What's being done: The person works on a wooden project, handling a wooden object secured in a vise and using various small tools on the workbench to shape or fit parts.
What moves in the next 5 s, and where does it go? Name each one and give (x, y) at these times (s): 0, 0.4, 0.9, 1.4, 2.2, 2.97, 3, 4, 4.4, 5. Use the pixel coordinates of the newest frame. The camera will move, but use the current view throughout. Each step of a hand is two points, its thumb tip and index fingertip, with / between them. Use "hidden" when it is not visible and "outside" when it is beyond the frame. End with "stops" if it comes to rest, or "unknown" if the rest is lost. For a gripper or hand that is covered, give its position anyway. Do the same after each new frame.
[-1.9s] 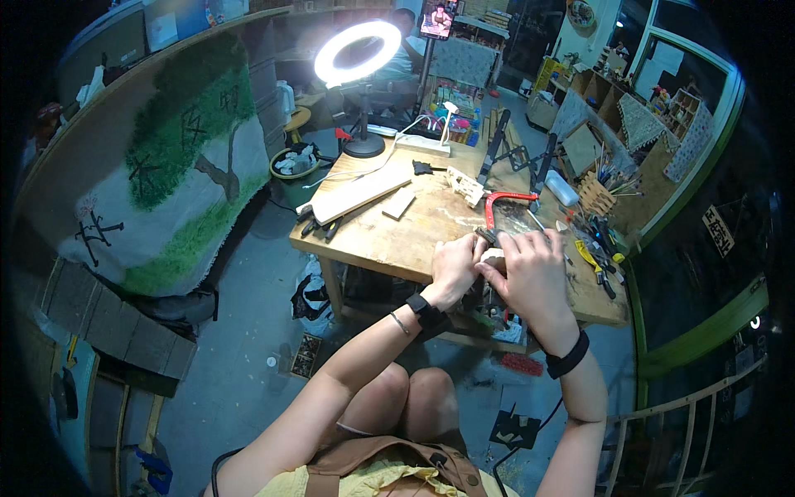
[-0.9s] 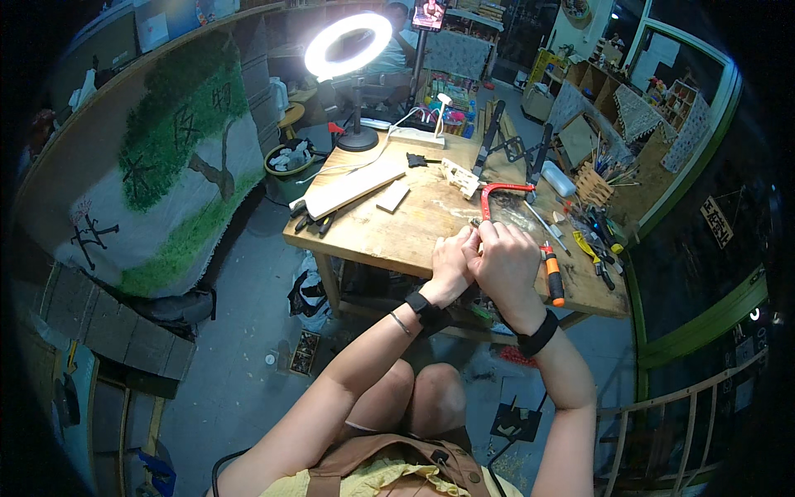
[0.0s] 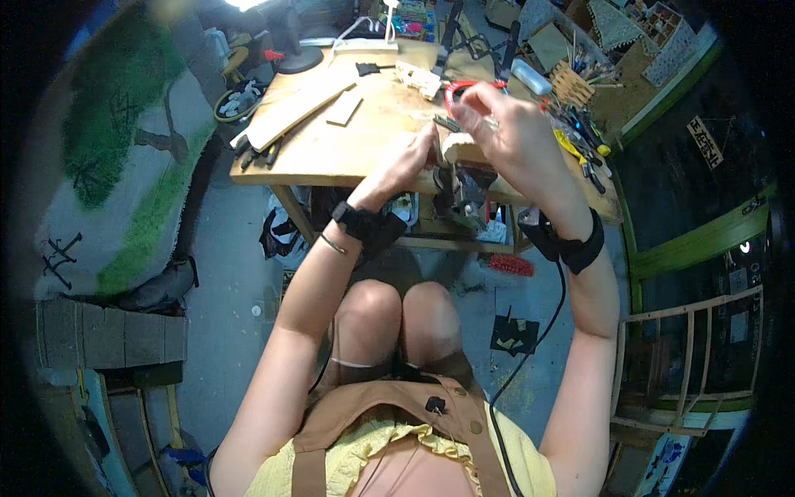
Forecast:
metal vise crank handle: (436, 143) hidden hidden hidden (446, 153) (446, 154) (446, 153) (446, 157) (443, 156) (436, 155)
left hand: (435, 129)/(442, 147) (447, 144)/(453, 155) (452, 146)/(448, 149) (449, 138)/(447, 145) (451, 165)/(437, 163) (452, 167)/(437, 165) (452, 166)/(437, 165) (454, 168)/(438, 166) (449, 168)/(435, 166) (446, 167)/(432, 165)
right hand: (456, 112)/(471, 110) (445, 146)/(469, 139) (448, 136)/(472, 143) (446, 150)/(475, 147) (480, 173)/(499, 144) (482, 175)/(501, 149) (482, 175)/(501, 148) (585, 197)/(608, 168) unknown

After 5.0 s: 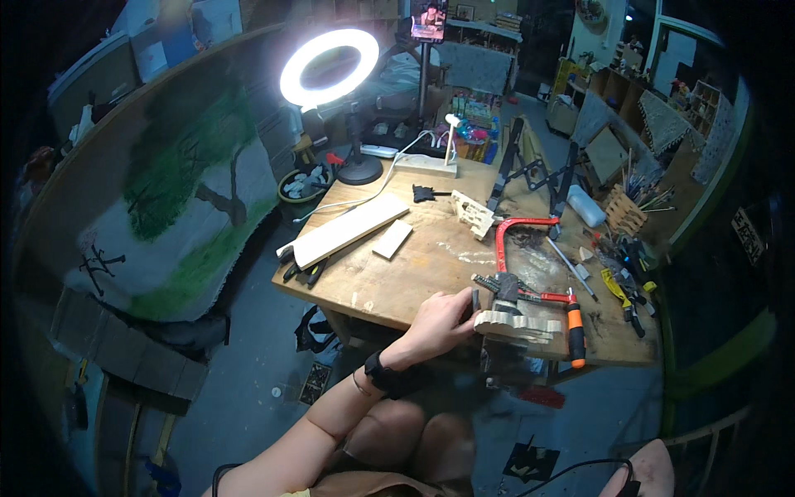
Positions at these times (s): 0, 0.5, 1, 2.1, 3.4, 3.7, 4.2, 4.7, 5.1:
left hand: (483, 316)/(471, 310) (489, 308)/(474, 301) (490, 300)/(479, 293) (482, 311)/(478, 302) (481, 311)/(474, 302) (486, 310)/(475, 306) stops

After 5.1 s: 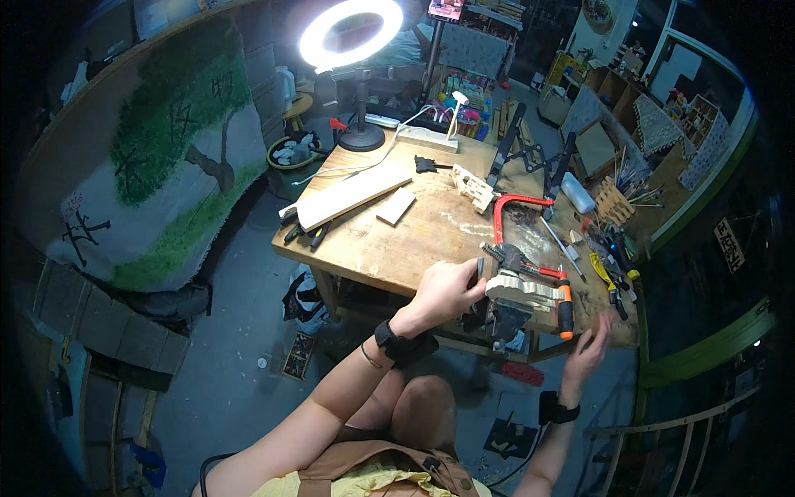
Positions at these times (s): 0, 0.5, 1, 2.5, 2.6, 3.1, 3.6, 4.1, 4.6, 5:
left hand: (483, 281)/(470, 279) (486, 281)/(471, 277) (485, 276)/(469, 273) (478, 244)/(469, 244) (478, 244)/(471, 245) (475, 244)/(473, 244) (469, 242)/(465, 249) (484, 254)/(478, 255) (481, 264)/(486, 245) (482, 280)/(476, 262)
right hand: (589, 331)/(603, 313) (565, 327)/(585, 317) (558, 319)/(581, 317) (557, 314)/(584, 306) (561, 316)/(585, 306) (562, 318)/(583, 305) (559, 318)/(578, 304) (566, 322)/(588, 310) (558, 323)/(589, 314) (557, 324)/(588, 318)

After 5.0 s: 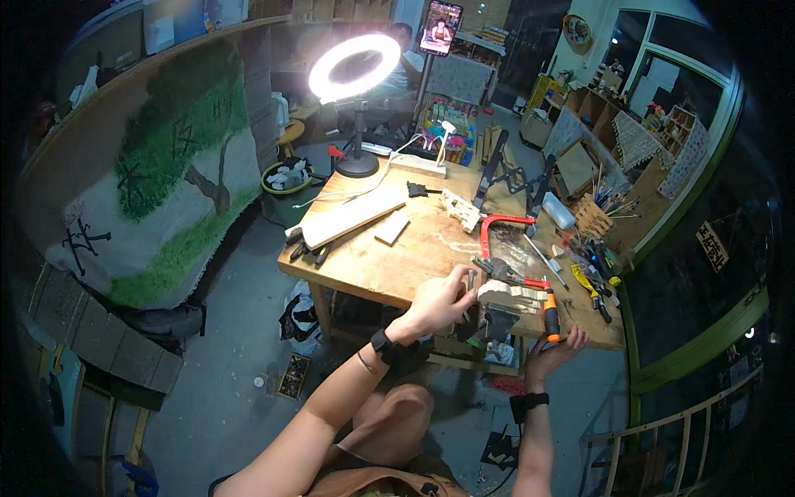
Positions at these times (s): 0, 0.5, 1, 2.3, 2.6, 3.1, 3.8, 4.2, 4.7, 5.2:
metal vise crank handle: (471, 280) (469, 283) (470, 281) (478, 302) (480, 308) (480, 307) (472, 286) stops
left hand: (475, 292)/(468, 277) (472, 297)/(463, 288) (476, 295)/(474, 276) (479, 317)/(466, 308) (479, 324)/(467, 315) (480, 322)/(467, 312) (477, 298)/(465, 296) (475, 298)/(463, 300) (475, 291)/(461, 292) (478, 291)/(466, 289)

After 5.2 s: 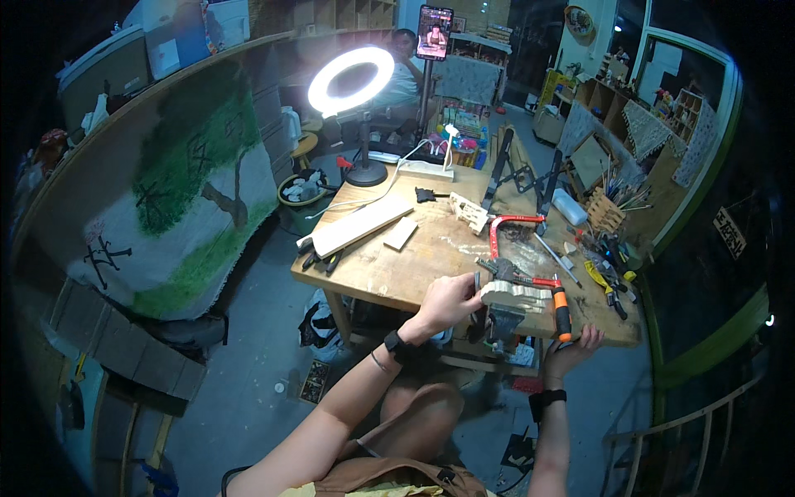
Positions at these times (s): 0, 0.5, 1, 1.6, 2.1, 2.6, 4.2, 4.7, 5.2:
left hand: (488, 292)/(476, 291) (445, 264)/(440, 237) (393, 251)/(424, 239) (384, 258)/(404, 261) (427, 266)/(438, 263) (489, 279)/(484, 258) (486, 297)/(480, 280) (484, 289)/(481, 281) (484, 279)/(480, 281)
right hand: (562, 333)/(586, 325) (588, 354)/(592, 336) (537, 256)/(504, 272) (515, 272)/(492, 283) (521, 291)/(510, 310) (598, 334)/(596, 330) (569, 335)/(583, 332) stops

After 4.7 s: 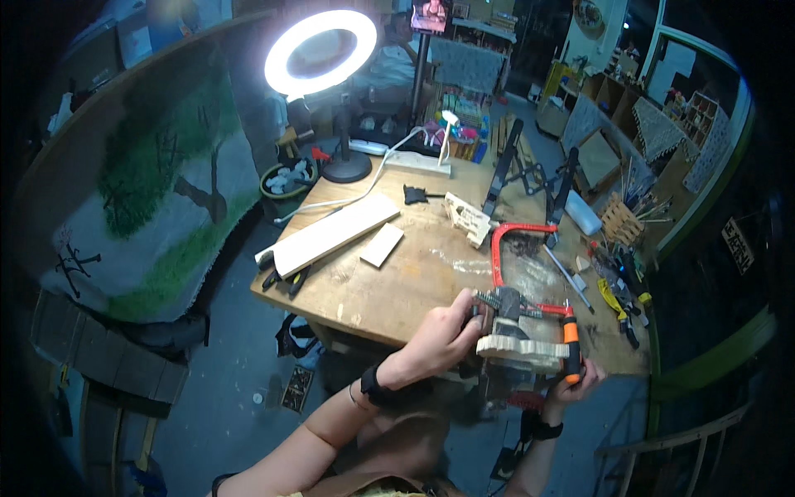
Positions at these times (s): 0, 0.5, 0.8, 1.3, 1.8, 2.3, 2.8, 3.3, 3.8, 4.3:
right hand: (572, 365)/(587, 360) (574, 367)/(588, 359) (574, 370)/(587, 359) (576, 368)/(585, 359) (575, 368)/(585, 359) (575, 371)/(588, 358) (573, 371)/(588, 356) (616, 374)/(617, 359) (511, 390)/(532, 318) (503, 413)/(545, 360)

